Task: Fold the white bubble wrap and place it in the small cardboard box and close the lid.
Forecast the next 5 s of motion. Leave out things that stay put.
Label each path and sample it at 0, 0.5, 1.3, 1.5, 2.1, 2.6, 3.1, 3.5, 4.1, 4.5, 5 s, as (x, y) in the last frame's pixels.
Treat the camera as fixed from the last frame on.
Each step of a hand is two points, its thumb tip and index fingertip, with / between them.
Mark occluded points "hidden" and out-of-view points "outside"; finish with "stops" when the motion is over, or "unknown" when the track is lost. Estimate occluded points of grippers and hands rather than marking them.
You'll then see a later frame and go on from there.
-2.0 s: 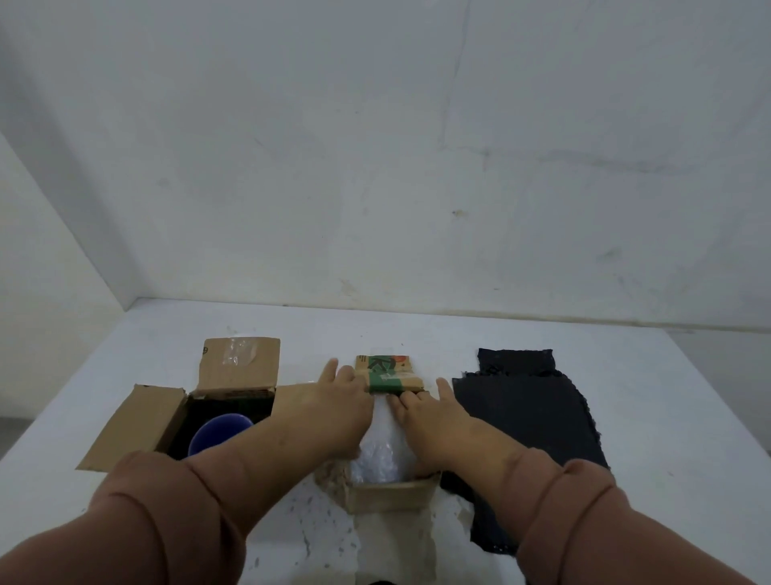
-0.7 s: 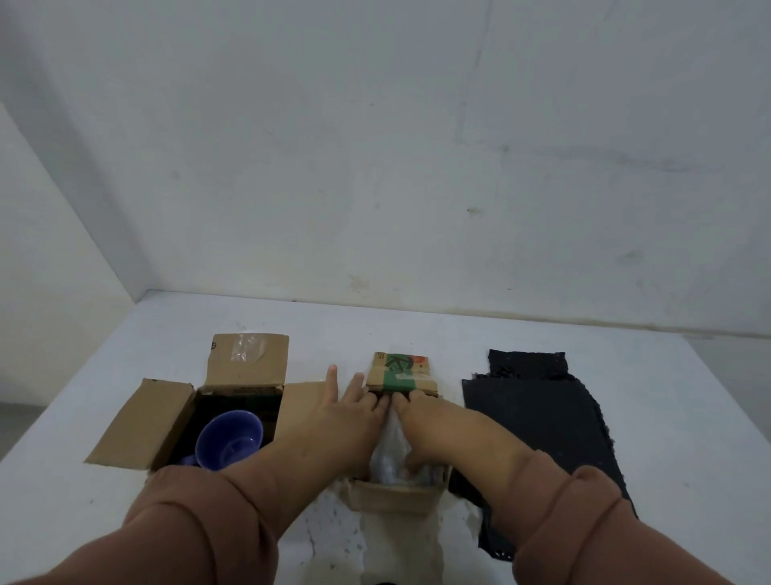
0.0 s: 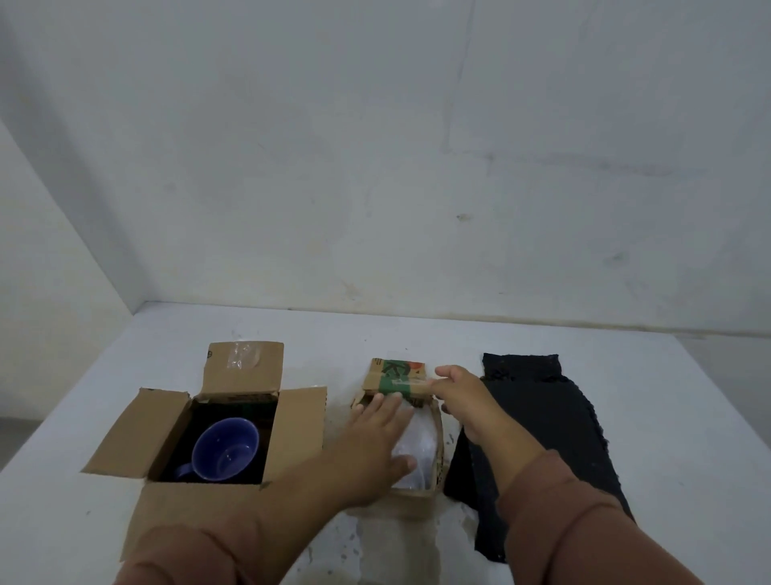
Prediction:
white bubble wrap: (410, 444) (414, 448) (416, 446) (396, 453) (396, 453) hidden hidden hidden hidden hidden hidden
small cardboard box: (404, 464) (406, 458) (403, 452) (395, 445) (395, 449) (397, 464) (392, 455) (391, 451) (392, 448) (393, 449) (400, 457)
left hand: (417, 452)/(414, 396) (419, 476)/(416, 395) (421, 469)/(419, 398) (376, 413)/(389, 388) (356, 381)/(370, 400) (353, 450)/(360, 402) (366, 468)/(361, 414) (379, 494)/(361, 424) (369, 515)/(366, 448) (370, 515)/(368, 452) (377, 484)/(399, 419)
right hand: (425, 381)/(431, 369) (422, 387)/(419, 379) (421, 391)/(415, 383) (421, 394)/(413, 377) (438, 412)/(429, 408) (445, 442)/(425, 418) (405, 491)/(415, 426) (387, 497)/(413, 433) (379, 532)/(418, 476) (391, 525)/(417, 470) (456, 473)/(446, 421)

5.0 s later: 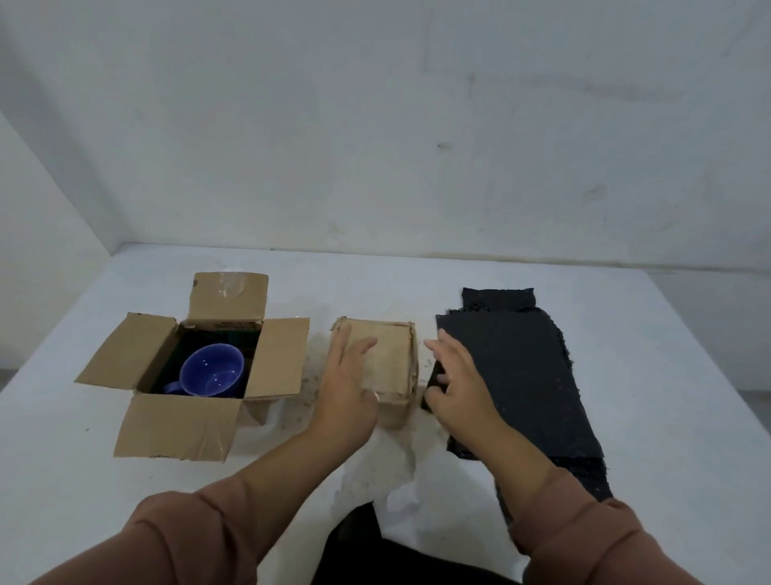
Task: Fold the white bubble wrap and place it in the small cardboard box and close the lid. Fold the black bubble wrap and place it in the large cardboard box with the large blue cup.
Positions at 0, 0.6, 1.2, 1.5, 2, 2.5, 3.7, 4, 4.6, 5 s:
black bubble wrap sheet: (518, 382) (512, 369) (459, 345) (362, 318) (229, 289) (180, 289) (191, 319) (198, 312) (193, 347) (193, 349)
left hand: (357, 392)/(377, 334) (462, 375)/(465, 376) (436, 288)/(435, 291) (289, 265)/(276, 231) (197, 294)/(197, 273) (136, 270)/(162, 261) (169, 324)/(154, 305) (172, 325)/(169, 315) (165, 356)/(175, 348) (179, 364)/(200, 340)
right hand: (430, 383)/(422, 339) (499, 409)/(498, 377) (508, 337)/(518, 316) (426, 288)/(428, 235) (235, 240)/(216, 234) (198, 282)/(187, 266) (205, 309)/(195, 270) (205, 306)/(205, 287) (211, 324)/(199, 318) (192, 335)/(184, 324)

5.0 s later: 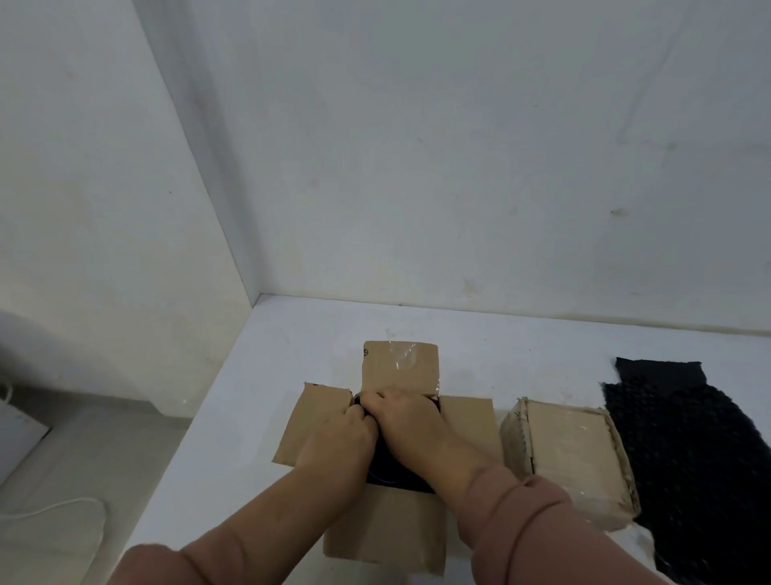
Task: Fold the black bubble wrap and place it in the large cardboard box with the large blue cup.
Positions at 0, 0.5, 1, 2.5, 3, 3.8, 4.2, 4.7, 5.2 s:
black bubble wrap sheet: (371, 425) (369, 419) (366, 410) hidden hidden hidden hidden hidden hidden
black bubble wrap sheet: (693, 464) (693, 464) (693, 464) (668, 463) (659, 459) (621, 435) (564, 421) (468, 370) (437, 381)
left hand: (361, 442)/(374, 414) (358, 441)/(352, 438) (350, 437)/(355, 445) (685, 480)/(676, 456) (678, 453)/(644, 460) (675, 411)/(686, 385) (539, 357)/(559, 368) (446, 367)/(438, 340) (420, 380)/(416, 353)
right hand: (375, 411)/(361, 396) (378, 411)/(361, 413) (379, 425)/(372, 422) (708, 493)/(697, 465) (705, 502)/(690, 470) (746, 448)/(725, 431) (697, 405)/(703, 410) (532, 385)/(525, 361) (479, 382)/(469, 371)

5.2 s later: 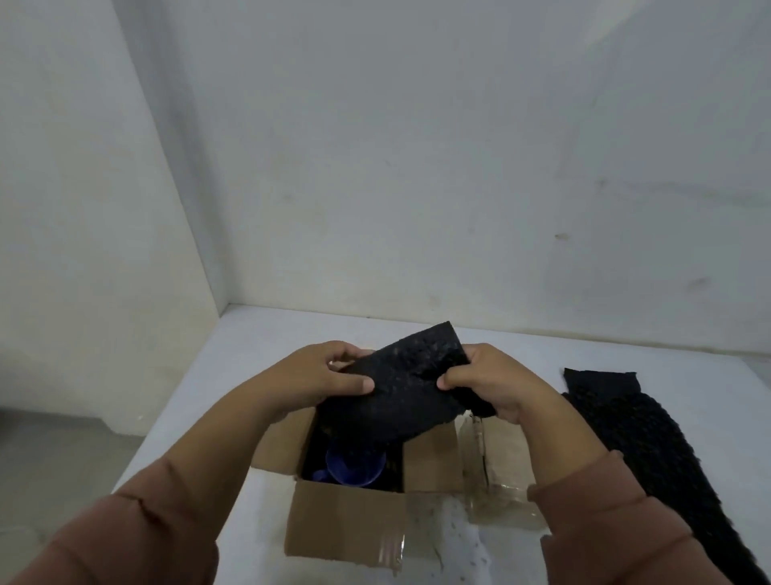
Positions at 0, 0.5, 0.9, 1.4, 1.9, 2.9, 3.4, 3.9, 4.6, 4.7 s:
black bubble wrap sheet: (400, 388) (375, 381) (376, 402) (378, 428) (364, 473) (359, 482) (358, 493) stops
left hand: (380, 380)/(378, 356) (357, 370)/(362, 355) (351, 396)/(358, 371) (337, 421)/(353, 430) (335, 476)/(363, 459) (340, 474)/(353, 461) (340, 492)/(339, 485) (353, 484)/(360, 482) (342, 487)/(344, 477) (341, 487)/(347, 478)
right hand: (435, 384)/(426, 374) (394, 383)/(388, 364) (401, 369)/(386, 358) (396, 407)/(385, 415) (393, 476)/(374, 462) (385, 477)/(389, 471) (378, 487)/(391, 484) (373, 482)/(390, 479) (384, 485)/(378, 484) (380, 487)/(376, 485)

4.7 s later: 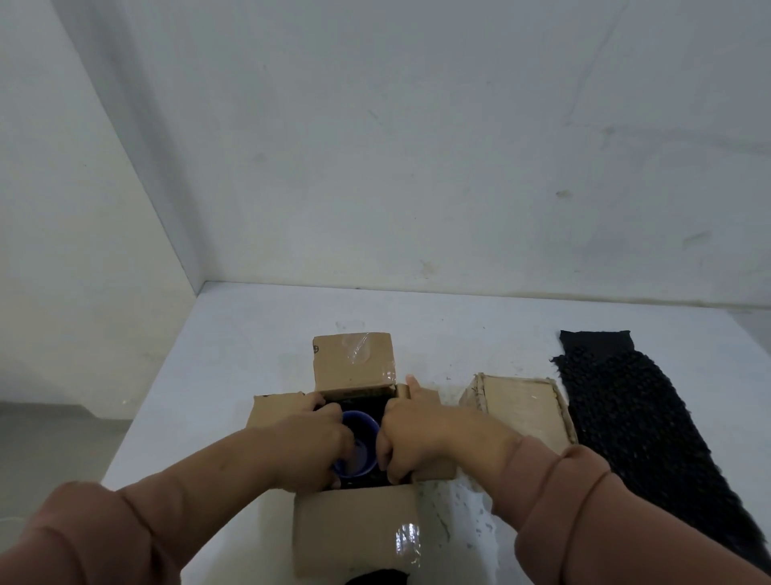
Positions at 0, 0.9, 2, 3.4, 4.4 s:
black bubble wrap sheet: (638, 428) (638, 428) (662, 415) (457, 414) (401, 371)
left hand: (343, 470)/(349, 460) (468, 417)/(481, 421) (634, 410)/(633, 408) (436, 386)/(424, 375) (364, 362)/(376, 346)
right hand: (384, 468)/(379, 465) (503, 384)/(494, 386) (648, 439)/(634, 419) (492, 363)/(478, 347) (426, 330)/(412, 309)

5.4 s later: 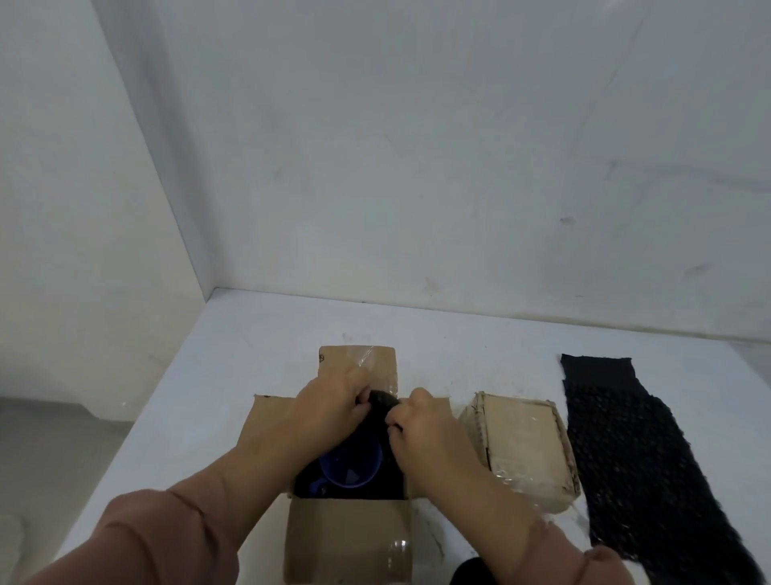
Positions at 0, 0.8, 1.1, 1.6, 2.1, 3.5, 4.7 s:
black bubble wrap sheet: (641, 468) (641, 468) (641, 468) (641, 468) (644, 459) (518, 427) (374, 354)
left hand: (365, 400)/(361, 400) (363, 422)/(376, 414) (363, 425)/(375, 416) (472, 397)/(482, 389) (622, 458)/(605, 452) (408, 367)/(431, 367) (326, 354)/(320, 373)
right hand: (395, 418)/(388, 418) (390, 440)/(381, 427) (396, 500)/(391, 477) (542, 398)/(533, 393) (637, 499)/(621, 461) (578, 370)/(566, 379) (408, 357)/(418, 376)

